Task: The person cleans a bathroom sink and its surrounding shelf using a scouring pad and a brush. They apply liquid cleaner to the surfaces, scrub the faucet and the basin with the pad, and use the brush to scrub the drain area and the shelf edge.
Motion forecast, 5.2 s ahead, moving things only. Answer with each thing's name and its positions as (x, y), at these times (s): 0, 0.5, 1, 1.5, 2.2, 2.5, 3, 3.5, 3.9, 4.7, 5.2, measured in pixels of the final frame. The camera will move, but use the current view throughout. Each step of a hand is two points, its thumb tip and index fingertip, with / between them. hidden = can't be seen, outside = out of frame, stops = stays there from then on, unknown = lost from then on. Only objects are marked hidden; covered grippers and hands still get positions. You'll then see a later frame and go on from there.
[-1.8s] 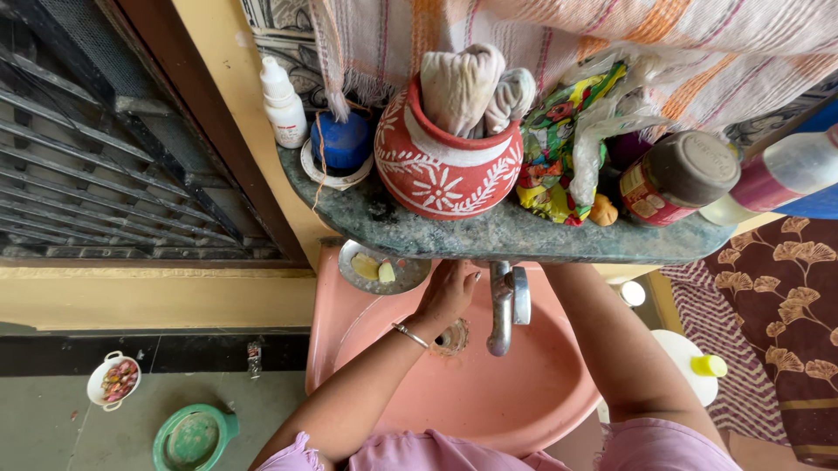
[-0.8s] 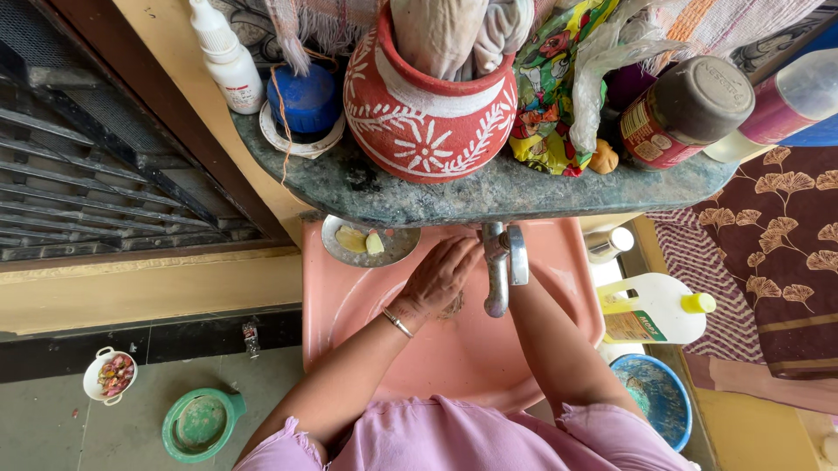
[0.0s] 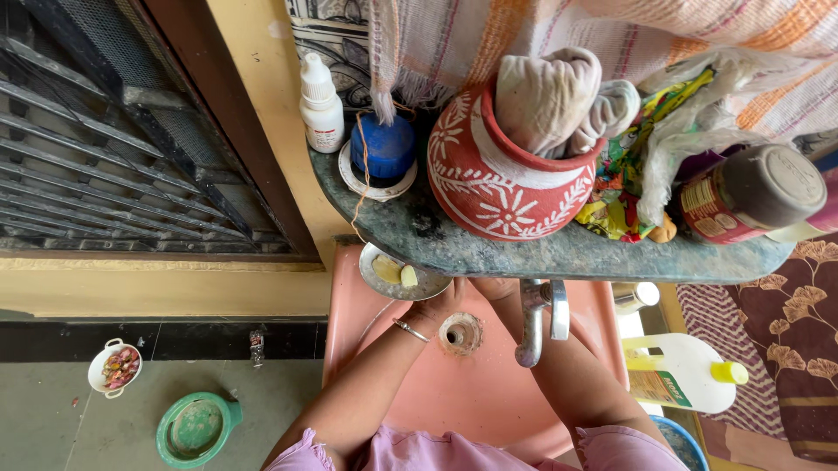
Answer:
left hand: (460, 272)/(454, 256) (451, 271)/(447, 261) (462, 271)/(455, 260) (464, 268)/(461, 259) (486, 270)/(475, 267) (540, 280)/(531, 276) (492, 267)/(487, 265) (571, 269)/(573, 262) (458, 269)/(455, 261) (509, 268)/(505, 256) (498, 264)/(497, 255)
right hand: (454, 249)/(457, 225) (482, 228)/(462, 221) (460, 252)/(461, 223) (462, 251)/(461, 223) (485, 250)/(481, 224) (541, 260)/(537, 236) (495, 246)/(489, 223) (574, 246)/(580, 220) (457, 253)/(450, 230) (531, 236)/(532, 212) (513, 254)/(514, 229)

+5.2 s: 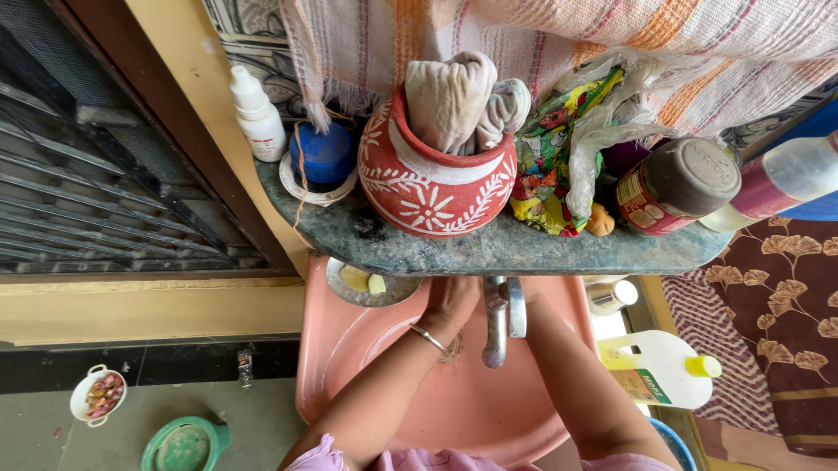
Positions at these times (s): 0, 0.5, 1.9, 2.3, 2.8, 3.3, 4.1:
grey-blue scouring pad: hidden hidden hidden (331, 245) (317, 256) (334, 324) (299, 220)
left hand: (472, 271)/(470, 263) (454, 269)/(445, 254) (424, 278)/(417, 260) (367, 269)/(352, 253) (375, 291)/(366, 273) (320, 309)/(316, 291) (314, 252)/(303, 243)
right hand: (486, 261)/(486, 237) (460, 255)/(458, 231) (426, 274)/(412, 255) (356, 279)/(344, 257) (387, 287)/(387, 264) (360, 334)/(357, 316) (300, 250)/(300, 241)

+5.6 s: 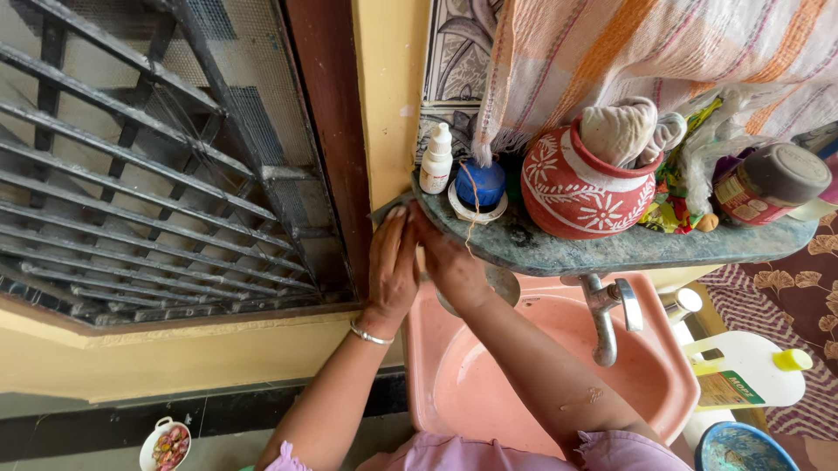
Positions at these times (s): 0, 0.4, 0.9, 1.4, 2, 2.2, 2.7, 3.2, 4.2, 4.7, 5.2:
grey-blue scouring pad: (390, 209) (438, 235) (492, 265) (388, 298) (510, 293) (425, 311) (419, 296) (457, 315) (594, 323) (559, 352) (560, 354)
left hand: (412, 241)/(415, 220) (445, 249)/(446, 225) (459, 265)/(477, 252) (373, 316)/(370, 298) (434, 340)/(415, 307) (428, 339)/(413, 308) (465, 343)/(436, 305) (526, 315)/(477, 301) (603, 331)/(574, 322) (537, 339)/(547, 339) (525, 364)/(517, 340)
right hand: (434, 232)/(426, 213) (448, 239)/(445, 215) (483, 265)/(493, 251) (402, 317)/(397, 291) (493, 300)/(499, 292) (442, 323)/(445, 304) (422, 334)/(419, 301) (481, 324)/(469, 302) (609, 320)/(613, 317) (565, 378)/(566, 337) (582, 343)/(565, 343)

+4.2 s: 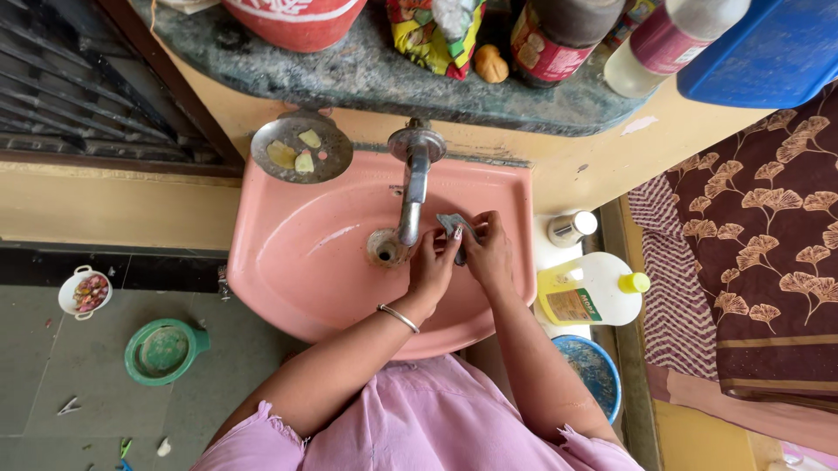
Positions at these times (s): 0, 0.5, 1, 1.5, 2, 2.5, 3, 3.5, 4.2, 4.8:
grey-blue scouring pad: (452, 228) (401, 249) (416, 256) (406, 260) (357, 265) (380, 280) (377, 296) (387, 290) (381, 282) (382, 280)
left hand: (455, 237)/(437, 226) (384, 233)/(402, 237) (374, 258)/(375, 234) (353, 257)/(356, 256) (338, 245)/(340, 246) (370, 262)/(381, 257) (362, 296)/(369, 285) (375, 261)/(376, 263) (356, 272)/(361, 272) (355, 271)/(363, 269)
right hand: (463, 226)/(474, 225) (393, 273)/(405, 233) (439, 247)/(426, 247) (413, 250)/(420, 247) (355, 289)/(356, 268) (381, 282)/(382, 258) (382, 302)/(380, 282) (383, 272)/(388, 258) (400, 266)/(393, 243) (397, 257)/(396, 237)

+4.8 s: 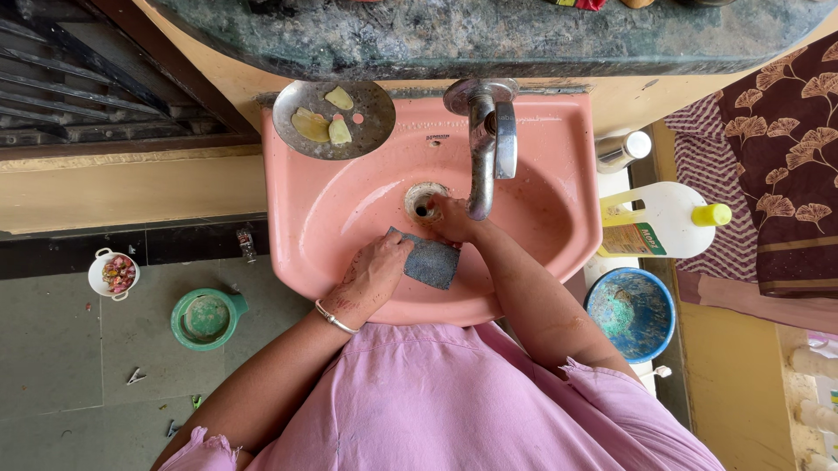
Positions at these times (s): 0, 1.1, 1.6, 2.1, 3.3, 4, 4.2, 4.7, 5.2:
grey-blue scouring pad: (428, 260) (425, 264) (423, 269) (424, 270) (404, 271) (413, 263) (417, 260) (417, 260) (421, 284)
left hand: (397, 255)/(404, 250) (393, 255)/(402, 248) (392, 256)/(399, 252) (393, 258)/(400, 252) (392, 252)/(398, 254) (391, 256)/(393, 257) (389, 257)/(393, 257) (388, 257)/(394, 255) (409, 287)/(414, 272)
right hand: (435, 228)/(430, 205) (389, 210)/(421, 215) (388, 217)/(419, 208) (387, 214)/(415, 218) (416, 275)/(410, 252) (426, 256)/(420, 241) (433, 229)/(431, 209) (417, 228)/(415, 218) (436, 291)/(432, 274)

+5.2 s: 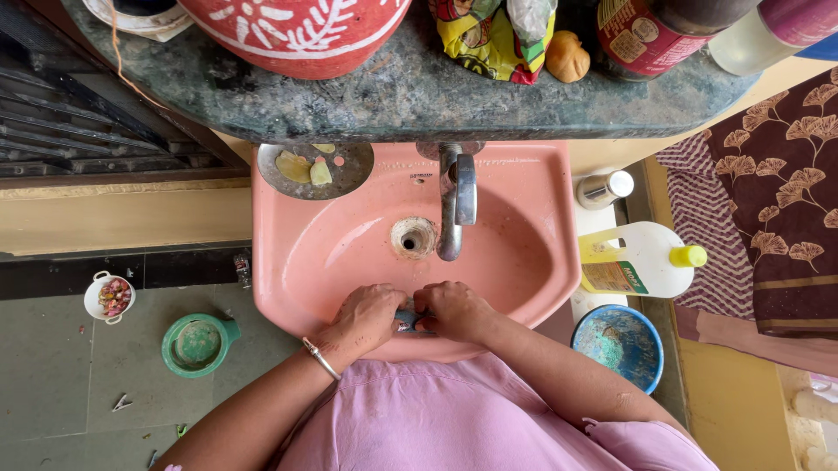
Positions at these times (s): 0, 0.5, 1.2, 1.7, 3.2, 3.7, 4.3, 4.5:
grey-blue scouring pad: (407, 319) (401, 241) (422, 321) (342, 222) (410, 176) (343, 202) (245, 240) (239, 288)
left hand: (395, 322)/(400, 307) (392, 256)/(395, 244) (426, 309)/(428, 292) (327, 234)/(330, 220) (430, 200)/(428, 196) (327, 193)/(324, 173) (277, 273)/(276, 261) (263, 326)/(262, 305)
right hand: (422, 326)/(419, 309) (408, 259)/(404, 239) (440, 304)/(441, 296) (351, 235)/(342, 212) (444, 190)/(447, 169) (364, 200)/(354, 188) (294, 263)/(274, 246) (275, 311)/(263, 292)

